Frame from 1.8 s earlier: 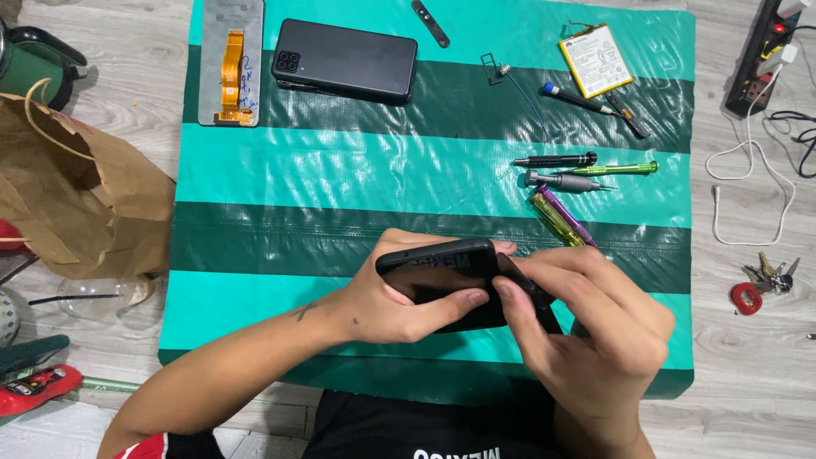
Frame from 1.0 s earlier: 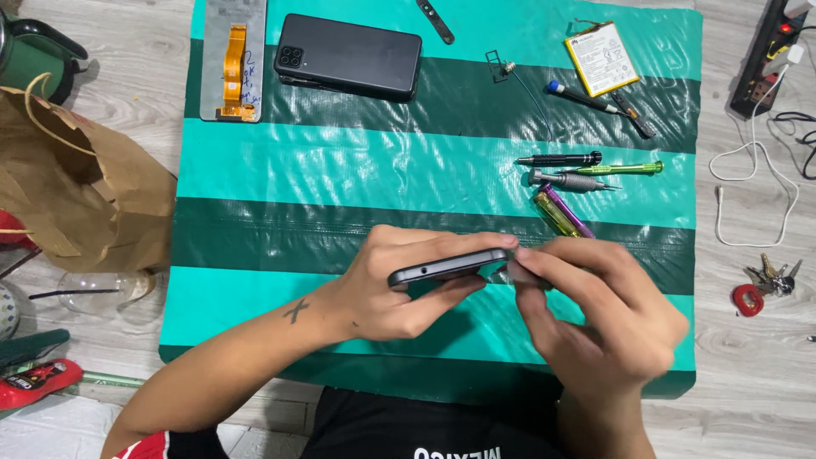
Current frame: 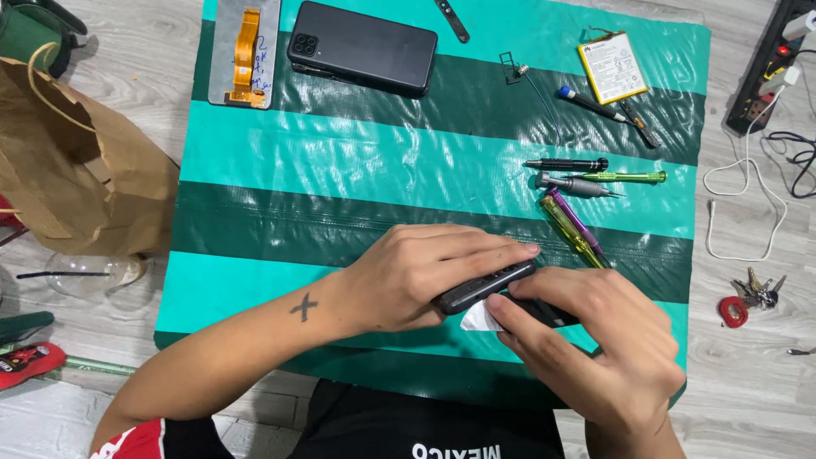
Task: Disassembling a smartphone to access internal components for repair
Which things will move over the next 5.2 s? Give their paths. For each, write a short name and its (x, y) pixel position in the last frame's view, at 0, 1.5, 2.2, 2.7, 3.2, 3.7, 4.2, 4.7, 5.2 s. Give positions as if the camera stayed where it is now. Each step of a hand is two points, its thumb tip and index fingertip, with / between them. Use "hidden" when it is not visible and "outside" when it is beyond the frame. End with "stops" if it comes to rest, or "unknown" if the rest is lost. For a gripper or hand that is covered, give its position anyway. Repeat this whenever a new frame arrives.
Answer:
smartphone body with screen and circuit board: (486, 289) (470, 264) (458, 225) (450, 199) (437, 205) (423, 185) (413, 197) (411, 227) (458, 200)
black phone back cover: (486, 283) (470, 259) (457, 217) (447, 188) (434, 176) (436, 195) (438, 212) (440, 228) (465, 200)
black-handled pry knife: (529, 314) (558, 273) (516, 233) (488, 214) (478, 223) (471, 222) (514, 266) (500, 284) (492, 257)
left hand: (490, 295)/(529, 253) (484, 263)/(522, 232) (489, 225)/(511, 188) (486, 206)/(504, 160) (470, 200)/(488, 155) (430, 140)/(451, 119) (394, 153)/(432, 117) (376, 160)/(438, 135) (459, 208)/(422, 84)
right hand: (498, 298)/(501, 307) (516, 239)/(513, 244) (500, 214)/(493, 209) (488, 214)/(481, 203) (478, 230)/(476, 209) (466, 230)/(463, 218) (476, 264)/(458, 252) (467, 304)/(454, 287) (451, 276)/(463, 223)

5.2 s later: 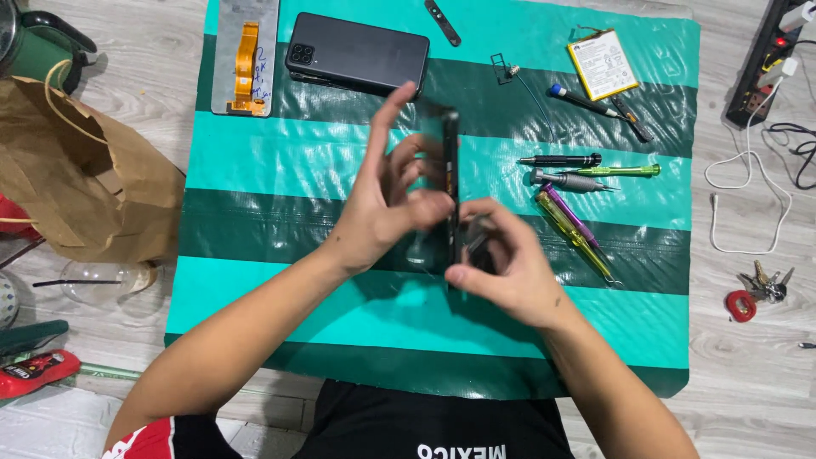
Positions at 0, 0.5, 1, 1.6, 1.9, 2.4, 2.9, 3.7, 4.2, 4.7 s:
smartphone body with screen and circuit board: (449, 198) (453, 182) (451, 180) (441, 179) (438, 179) (416, 180) (415, 180) (422, 201) (427, 202) (447, 194)
black phone back cover: (455, 198) (475, 180) (458, 177) (465, 173) (463, 171) (446, 161) (450, 166) (448, 197) (453, 195) (476, 184)
black-handled pry knife: (485, 252) (506, 233) (505, 229) (509, 223) (504, 220) (503, 226) (518, 230) (526, 245) (531, 256) hidden
left hand: (448, 205)/(410, 88) (454, 217)/(442, 111) (458, 218)/(441, 108) (457, 217)/(454, 147) (456, 207)/(452, 158) (452, 211)/(456, 187) (454, 216)/(459, 184) (433, 254)/(449, 237) (438, 279)/(465, 238) (472, 262)/(454, 149)
right hand: (446, 272)/(456, 221) (470, 252)/(482, 200) (458, 245)/(468, 193) (476, 232)/(483, 185) (478, 224)/(478, 184) (454, 227)/(482, 182) (455, 238)/(497, 186) (445, 264)/(518, 191) (447, 281)/(505, 184) (510, 254)/(491, 187)

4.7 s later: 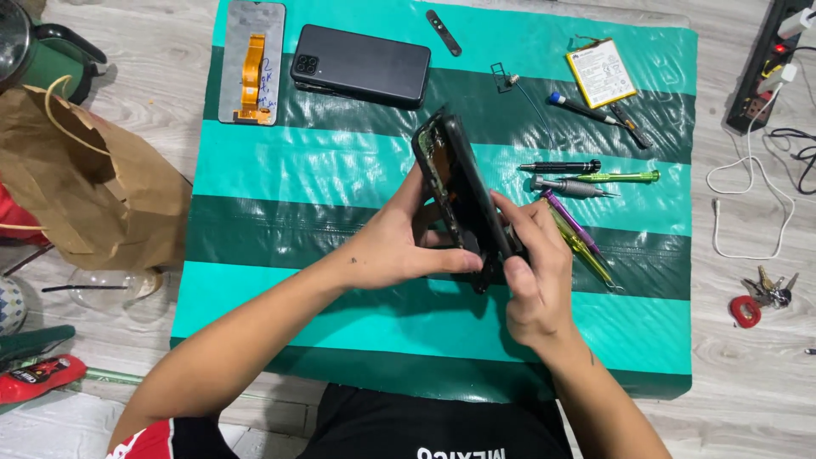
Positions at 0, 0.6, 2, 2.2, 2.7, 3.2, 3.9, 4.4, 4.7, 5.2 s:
smartphone body with screen and circuit board: (450, 201) (453, 199) (506, 291) (506, 265) (487, 225) (483, 222) (483, 218) (472, 212) (472, 209) (490, 240)
black phone back cover: (479, 191) (481, 189) (551, 306) (556, 286) (500, 213) (504, 213) (501, 211) (489, 203) (488, 201) (521, 227)
black-handled pry knife: hidden hidden (591, 293) (590, 296) (644, 223) (563, 265) (578, 271) (589, 248) (595, 247) (582, 252)
left hand: (475, 268)/(457, 158) (481, 251)/(451, 135) (483, 286)/(535, 249) (484, 269)/(504, 201) (470, 213)/(497, 198) (478, 218)/(500, 203) (477, 222)/(500, 206) (471, 215)/(491, 198) (466, 207)/(490, 197) (466, 244)/(484, 187)
right hand: (513, 260)/(494, 194) (525, 247)/(488, 205) (537, 374)/(549, 244) (545, 331)/(549, 234) (621, 223)/(624, 172) (531, 237)/(531, 225) (549, 266)/(547, 244) (547, 258)/(535, 242) (563, 251)/(549, 238) (515, 306)/(541, 211)

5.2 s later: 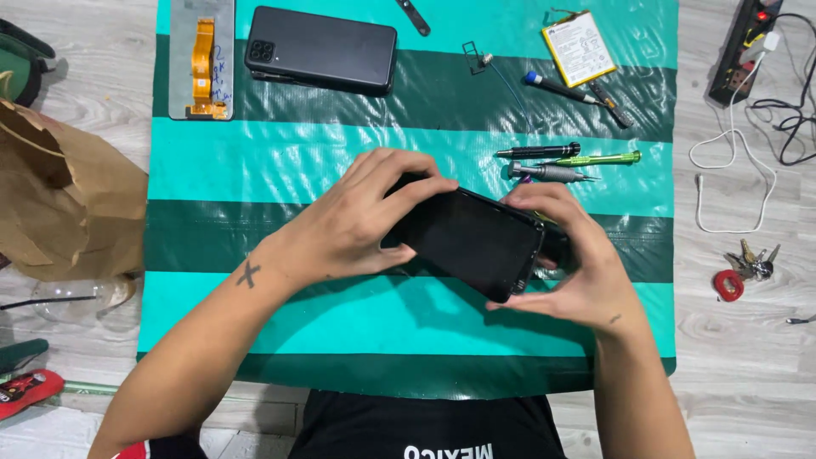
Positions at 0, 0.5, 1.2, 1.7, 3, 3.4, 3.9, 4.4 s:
smartphone body with screen and circuit board: (459, 238) (462, 244) (468, 237) (448, 219) (426, 266) (425, 270) (425, 263) (340, 189)
black phone back cover: (491, 223) (497, 222) (487, 215) (475, 219) (457, 250) (456, 253) (453, 244) (438, 243)
black-handled pry knife: (556, 247) (571, 260) (589, 267) (558, 230) (518, 229) (516, 227) (527, 213) (528, 220)
left hand: (432, 245)/(449, 182) (431, 250)/(451, 186) (436, 220)/(454, 192) (435, 218)/(471, 209) (381, 289)/(433, 227) (382, 299)/(432, 230) (395, 300)/(430, 215) (314, 221)/(346, 154)
right hand: (489, 306)/(512, 205) (491, 320)/(535, 225) (539, 271)/(543, 231) (523, 240)/(524, 240) (487, 241)/(480, 251) (485, 235)/(481, 245) (491, 223)/(488, 228) (494, 220)/(489, 232)

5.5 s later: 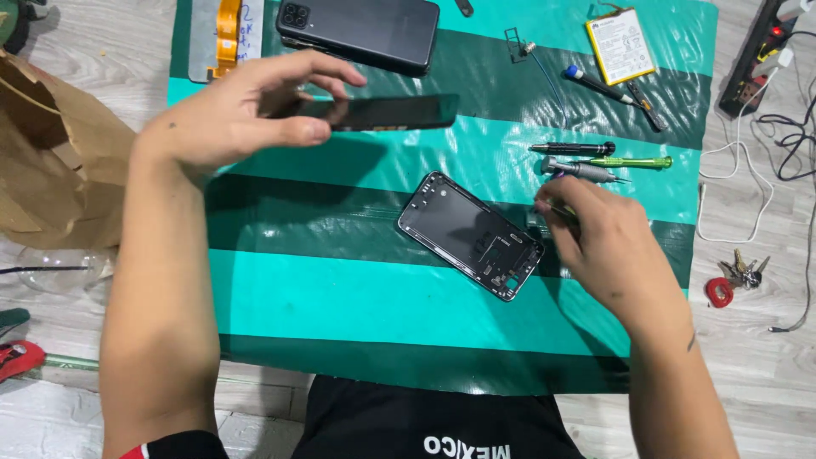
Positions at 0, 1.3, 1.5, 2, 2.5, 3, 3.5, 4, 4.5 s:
smartphone body with screen and circuit board: (363, 112) (387, 95) (392, 115) (401, 143) (394, 166) (385, 184) (388, 195) (392, 196) (409, 212)
black phone back cover: (469, 236) (469, 236) (469, 236) (453, 257) (451, 245) (450, 244) (454, 250) (452, 253) (596, 206)
black-handled pry knife: (569, 219) (594, 210) (598, 209) (542, 220) (527, 200) (534, 266) (539, 296) stops
small SIM card tray: (535, 208) (519, 114) stops
small fingerprint sensor module: hidden (393, 77) (402, 96) (415, 128) (401, 142) (391, 159) (396, 167) (397, 168) (416, 181)
left hand: (326, 136)/(357, 86) (384, 116)/(398, 95) (385, 131)/(398, 94) (387, 154)/(369, 142) (389, 179)/(357, 117) (385, 193)/(380, 100) (396, 197)/(379, 124) (371, 180)/(393, 113) (409, 190)/(404, 138)
right hand: (549, 212)/(542, 203) (522, 257)/(504, 182) (551, 202)/(540, 171) (517, 226)/(511, 209) (500, 189)/(502, 176) (536, 279)/(513, 257) (498, 254)/(472, 172) (500, 252)/(446, 196) (632, 250)/(654, 146)

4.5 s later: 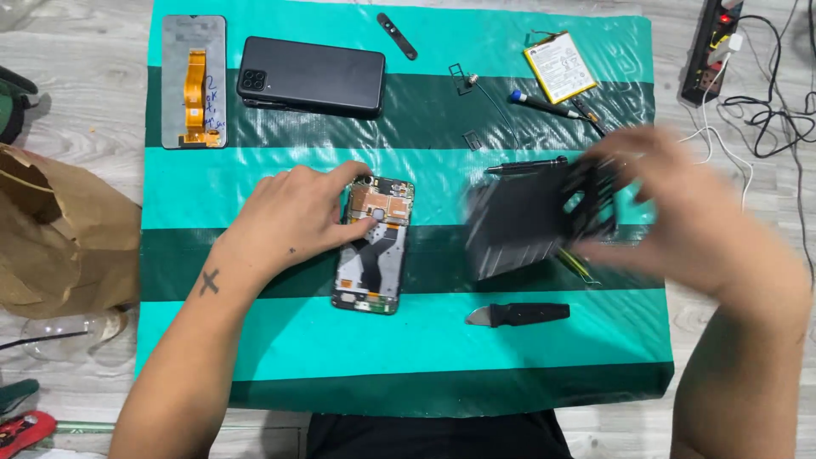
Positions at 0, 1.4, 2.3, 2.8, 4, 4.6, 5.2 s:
smartphone body with screen and circuit board: (374, 245) (406, 248) stops
black phone back cover: (541, 219) (590, 84) stops
small fingerprint sensor module: (377, 214) (405, 219) (406, 219) (397, 212) hidden (365, 178) hidden
left hand: (370, 225)/(362, 176) (397, 224)/(395, 210) (402, 229)/(392, 213) (393, 210)/(390, 214) (398, 222)/(391, 214) (428, 224)/(419, 216) (411, 212)/(408, 205)
right hand: (584, 256)/(585, 158) (529, 204)/(518, 176) (431, 260)/(424, 238) (425, 253)/(414, 230) (557, 224)/(568, 217) (554, 224)/(556, 208) (564, 155)/(560, 145)

